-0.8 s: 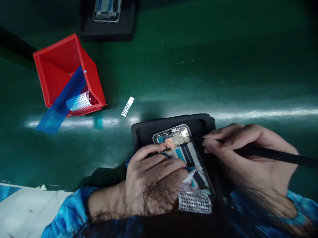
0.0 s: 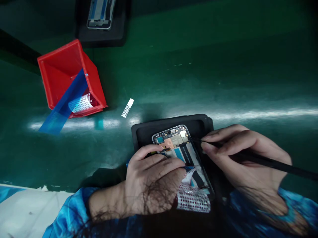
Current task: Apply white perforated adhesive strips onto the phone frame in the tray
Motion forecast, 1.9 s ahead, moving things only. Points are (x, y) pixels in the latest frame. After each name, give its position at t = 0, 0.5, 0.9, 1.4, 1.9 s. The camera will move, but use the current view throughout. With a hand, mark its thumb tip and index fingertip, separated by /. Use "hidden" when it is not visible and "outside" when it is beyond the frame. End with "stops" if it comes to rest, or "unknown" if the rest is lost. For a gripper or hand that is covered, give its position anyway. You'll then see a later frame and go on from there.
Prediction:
black tweezers: (256, 157) (258, 155) (278, 179) (282, 188) (274, 184)
left hand: (178, 180)/(183, 176) (178, 180)/(183, 176) (174, 172)/(179, 169) stops
right hand: (207, 150)/(228, 157) (207, 148)/(228, 155) (246, 175)/(286, 191) (242, 188)/(267, 200) (228, 183)/(257, 196)

